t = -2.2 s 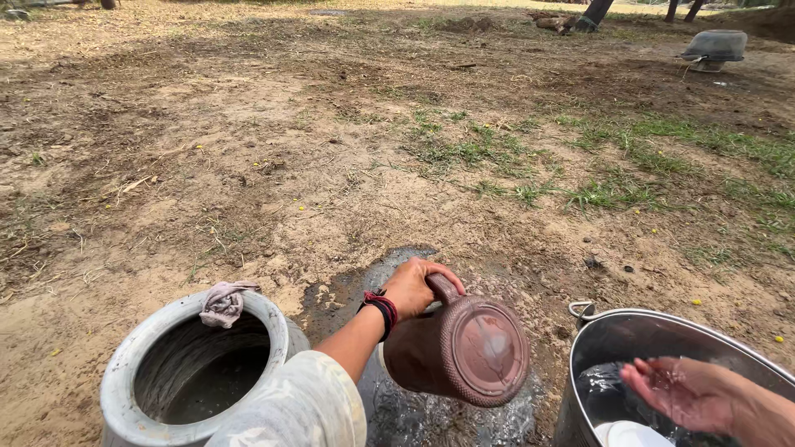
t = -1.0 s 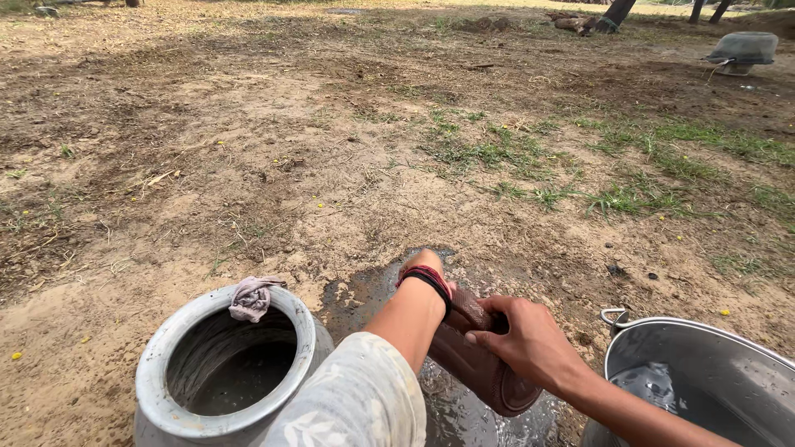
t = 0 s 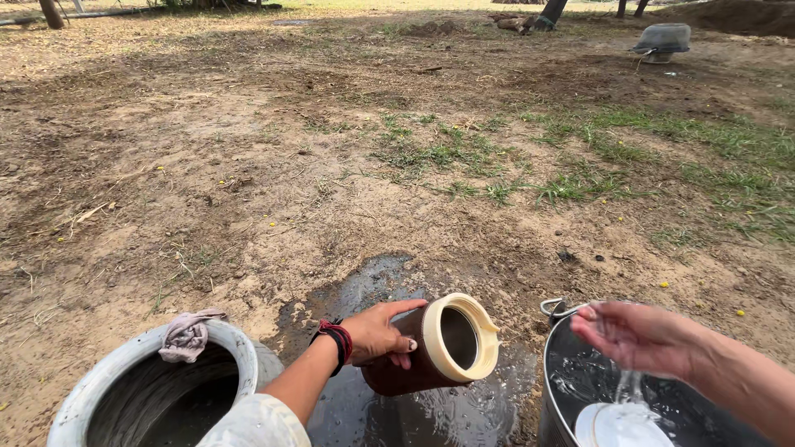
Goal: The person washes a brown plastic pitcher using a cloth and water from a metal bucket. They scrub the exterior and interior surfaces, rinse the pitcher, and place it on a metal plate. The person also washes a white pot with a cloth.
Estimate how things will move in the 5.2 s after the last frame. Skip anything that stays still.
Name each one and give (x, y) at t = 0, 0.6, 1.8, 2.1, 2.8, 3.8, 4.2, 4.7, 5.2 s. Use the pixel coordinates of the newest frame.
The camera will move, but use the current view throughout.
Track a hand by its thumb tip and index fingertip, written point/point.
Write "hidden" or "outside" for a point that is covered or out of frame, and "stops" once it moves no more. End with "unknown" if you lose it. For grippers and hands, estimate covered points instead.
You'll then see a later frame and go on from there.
brown plastic pitcher with cream rim: (426, 346) (434, 361) (441, 382) (424, 354) (376, 325) (392, 331) (345, 323) (361, 326) (328, 322)
left hand: (412, 344)/(422, 301) (411, 352)/(432, 316) (421, 339)/(450, 322) (385, 311)/(405, 273) (347, 284)/(357, 299) (413, 298)/(379, 261) (336, 284)/(329, 305) (354, 272)/(362, 286) (353, 262)/(333, 274)
right hand: (596, 306)/(577, 314) (623, 359)/(610, 372) (484, 346)/(479, 350) (428, 399)/(438, 373) (364, 358)/(378, 337) (352, 326)/(345, 313) (349, 300)/(350, 296) (380, 341)/(393, 336) (387, 282)/(384, 309)

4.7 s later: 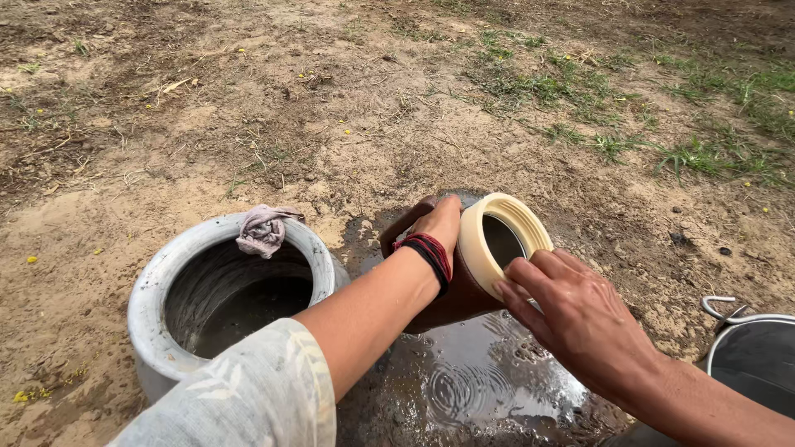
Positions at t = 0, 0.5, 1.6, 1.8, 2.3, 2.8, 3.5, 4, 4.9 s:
brown plastic pitcher with cream rim: (465, 267) (440, 255) (444, 257) (453, 233) (477, 226) (487, 216) (529, 202) (531, 209) (570, 299)
left hand: (459, 204)/(460, 222) (485, 193)/(450, 202) (507, 213)/(457, 203) (532, 207)/(472, 176) (545, 201)/(476, 133) (578, 197)/(510, 129) (563, 227)/(542, 101) (560, 247)/(558, 120) (574, 384)/(643, 307)
right hand: (504, 293)/(516, 290) (527, 225)/(514, 257) (545, 257)/(542, 249) (529, 281)/(521, 304) (527, 301)/(517, 302) (522, 297)/(524, 285) (500, 306)/(498, 296) (584, 310)/(566, 311) (786, 233)/(712, 239)

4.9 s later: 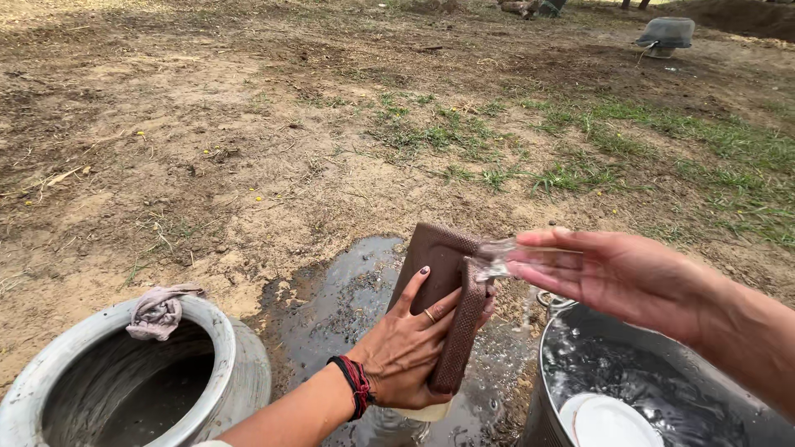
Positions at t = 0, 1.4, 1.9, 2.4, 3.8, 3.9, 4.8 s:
brown plastic pitcher with cream rim: (437, 317) (413, 344) (406, 341) (424, 365) (344, 308) (346, 305) (381, 331)
left hand: (454, 391)/(488, 312) (398, 284)/(400, 302) (384, 284)/(407, 303) (405, 303)/(413, 325) (373, 268)/(374, 268) (392, 276)/(392, 278) (348, 283)/(389, 271)
right hand: (571, 236)/(535, 249) (621, 331)/(604, 340) (625, 302)/(605, 316) (461, 313)/(452, 331) (423, 340)/(419, 330) (428, 350)/(430, 341) (565, 320)/(561, 303)

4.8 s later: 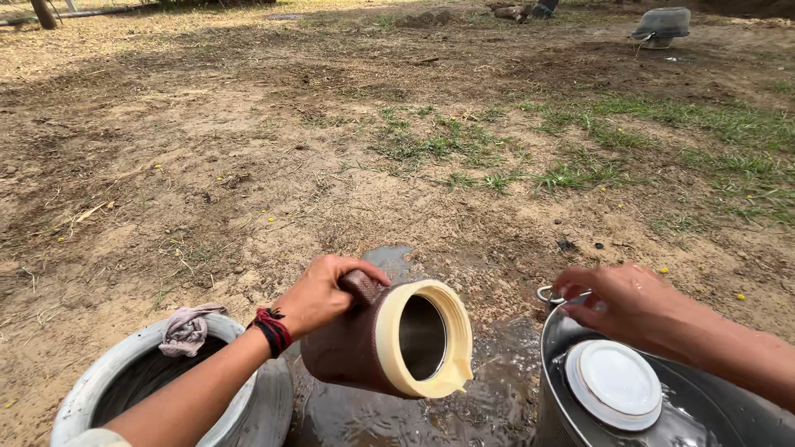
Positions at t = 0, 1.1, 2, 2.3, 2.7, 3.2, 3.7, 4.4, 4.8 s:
brown plastic pitcher with cream rim: (383, 339) (431, 365) (435, 304) (455, 294) (455, 311) (425, 308) (411, 310) (401, 317) (398, 313)
brown pitcher lid with white underside: (614, 384) (609, 371) (610, 384) (610, 342) (648, 406) (648, 406) outside (579, 396) (562, 224)
left hand: (348, 295)/(387, 281) (400, 295)/(419, 282) (403, 258)/(422, 242) (425, 243)/(446, 227) (423, 259)/(444, 242) (388, 260)/(406, 244) (373, 266)/(386, 255) (366, 269)/(378, 255) (358, 262)/(374, 251)
right hand: (560, 314)/(556, 298) (605, 393)/(579, 340) (625, 393)/(619, 376) (605, 410)/(601, 399) (646, 342)/(668, 347) outside/(592, 386) (605, 420)/(604, 388) (591, 417)/(566, 368) (552, 259)/(552, 202)

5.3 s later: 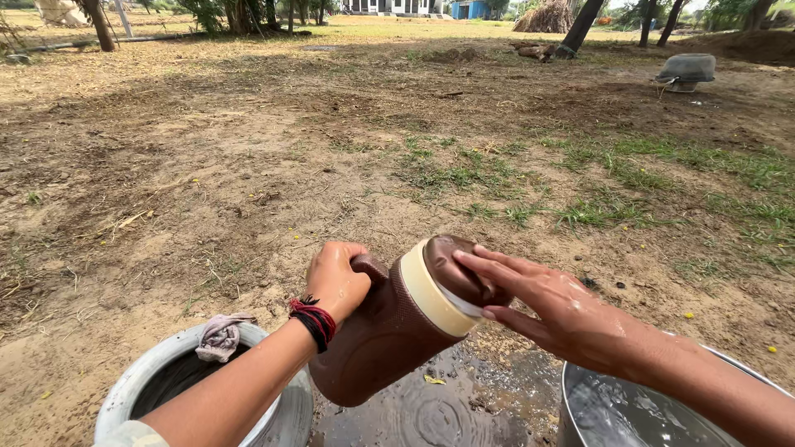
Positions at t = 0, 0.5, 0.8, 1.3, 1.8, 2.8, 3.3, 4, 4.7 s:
brown plastic pitcher with cream rim: (389, 325) (380, 333) (377, 316) (365, 293) (368, 303) (358, 311) (356, 303) (362, 299) (377, 286)
brown pitcher lid with white underside: (465, 272) (460, 303) (463, 298) (463, 286) (464, 295) (446, 301) (455, 295) (457, 320) (477, 280)
left hand: (363, 273)/(369, 264) (362, 278)/(371, 271) (360, 261)/(371, 257) (364, 243)/(382, 227) (366, 246)/(378, 237) (355, 251)/(370, 240) (362, 241)/(372, 232) (375, 244)/(390, 237) (373, 223)/(383, 215)
right hand: (481, 316)/(458, 257) (476, 374)/(429, 252) (478, 365)/(445, 244) (494, 312)/(496, 309) (437, 366)/(448, 223) (444, 369)/(427, 248) (464, 372)/(436, 253) (514, 328)/(480, 265) (475, 360)/(456, 222)

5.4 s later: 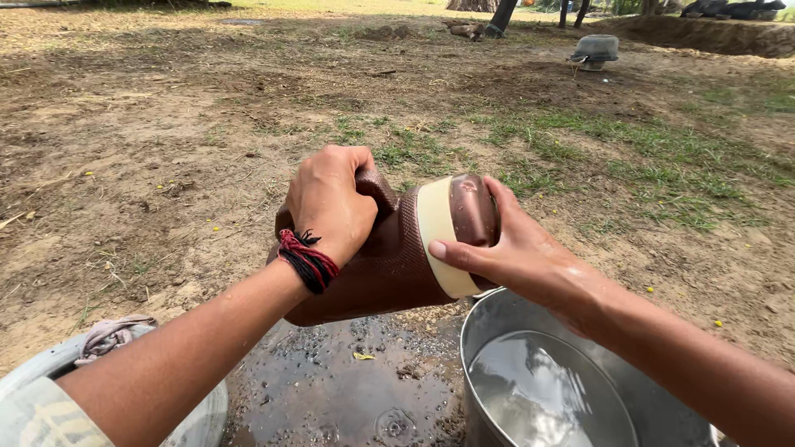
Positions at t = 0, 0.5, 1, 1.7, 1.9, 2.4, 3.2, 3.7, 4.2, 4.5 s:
brown plastic pitcher with cream rim: (379, 255) (747, 258) outside outside outside outside outside hidden hidden hidden
brown pitcher lid with white underside: (475, 223) outside outside outside outside outside outside hidden hidden hidden
left hand: (358, 188)/(366, 176) (559, 188)/(561, 167) outside outside outside outside (711, 241)/(688, 244) (356, 167)/(369, 160) (247, 283)/(262, 272) (187, 316)/(195, 281)
right hand: (436, 247)/(482, 182) (704, 230)/(739, 117) outside outside outside outside (774, 302)/outside (396, 210)/(385, 168) (355, 286)/(347, 260) (339, 296)/(329, 274)

